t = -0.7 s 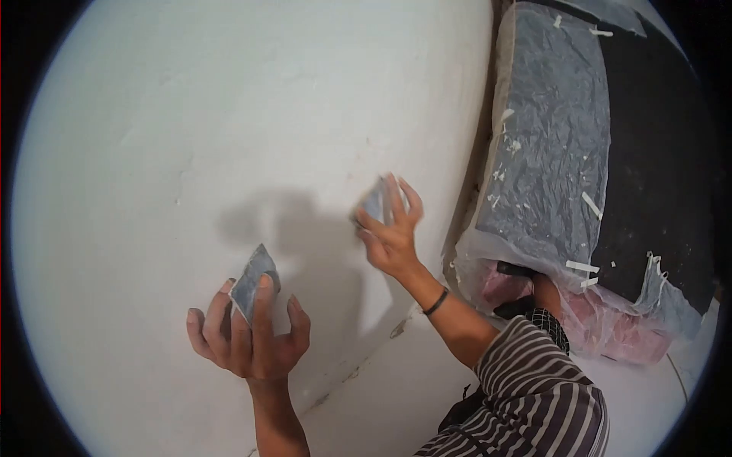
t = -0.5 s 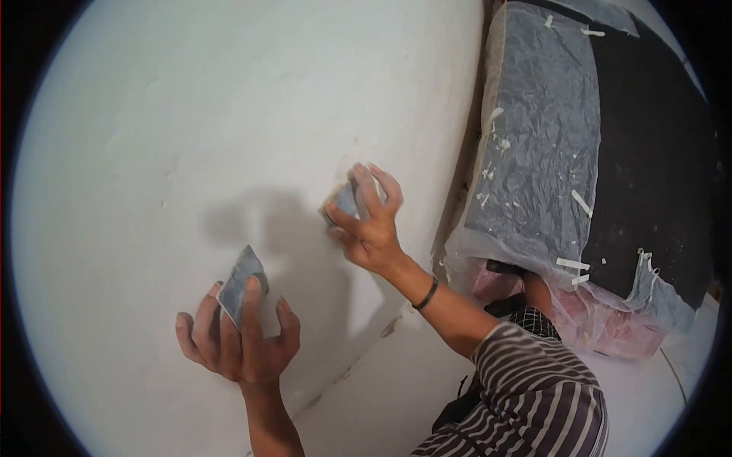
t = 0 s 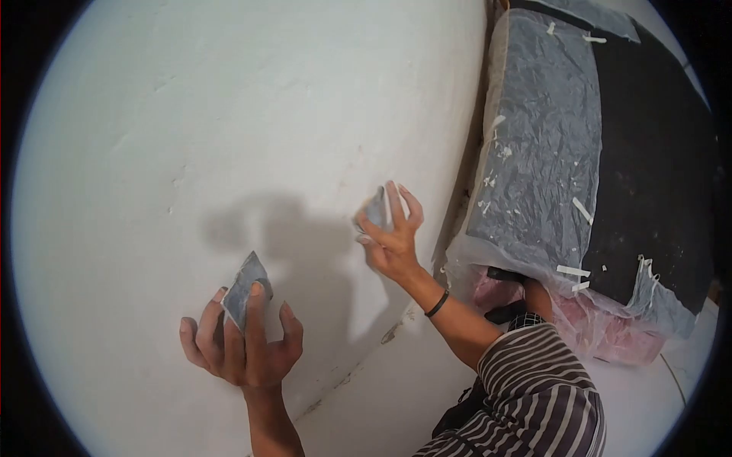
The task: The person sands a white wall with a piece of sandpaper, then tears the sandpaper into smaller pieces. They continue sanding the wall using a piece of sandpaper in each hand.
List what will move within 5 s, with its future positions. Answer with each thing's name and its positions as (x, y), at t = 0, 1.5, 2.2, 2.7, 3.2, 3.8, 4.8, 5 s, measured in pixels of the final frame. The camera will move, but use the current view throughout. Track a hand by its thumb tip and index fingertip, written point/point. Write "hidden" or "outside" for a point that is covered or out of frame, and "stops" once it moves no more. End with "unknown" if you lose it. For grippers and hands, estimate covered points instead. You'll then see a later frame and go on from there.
folded gray sandpaper sheet: (246, 289) (248, 288) (249, 287) (244, 334) (293, 395) outside (388, 303) (400, 317)
gray sandpaper piece with yellow patch: (375, 211) (368, 206) (369, 191) (368, 192) (369, 150) (389, 128) (376, 335) (388, 350)
left hand: (272, 309)/(256, 287) (272, 306)/(257, 284) (274, 306)/(258, 282) (281, 362)/(252, 333) outside outside (364, 319)/(364, 311) (373, 334)/(374, 326)
right hand: (358, 236)/(353, 221) (352, 233)/(346, 215) (356, 211)/(346, 194) (359, 218)/(349, 199) (350, 181)/(345, 157) (387, 144)/(388, 121) (429, 333)/(407, 301) (427, 341)/(389, 340)

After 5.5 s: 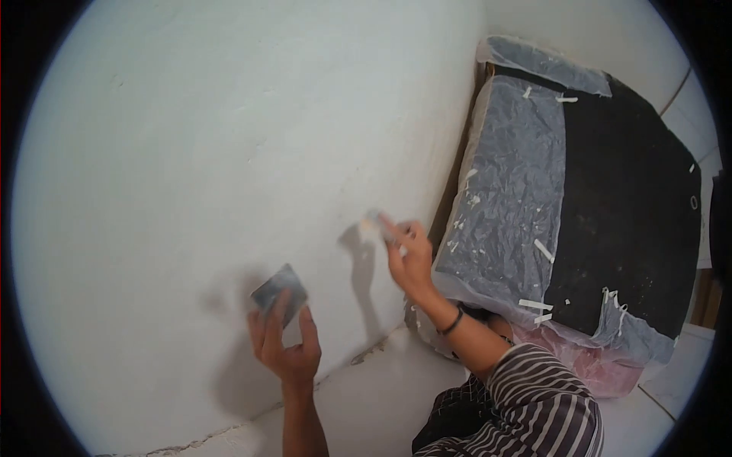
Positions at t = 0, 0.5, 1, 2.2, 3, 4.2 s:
folded gray sandpaper sheet: (279, 294) (254, 265) (254, 273) (254, 277) (258, 273) (40, 271)
gray sandpaper piece with yellow patch: (373, 224) (345, 187) (344, 187) (335, 190) (354, 166) (80, 67)
left hand: (297, 307)/(284, 292) (267, 278)/(258, 263) (275, 281)/(261, 273) (273, 286)/(261, 275) (274, 291)/(263, 280) (73, 291)/(33, 279)
right hand: (389, 242)/(381, 216) (340, 206)/(347, 182) (343, 205)/(344, 183) (334, 210)/(338, 185) (348, 185)/(352, 163) (98, 79)/(77, 59)

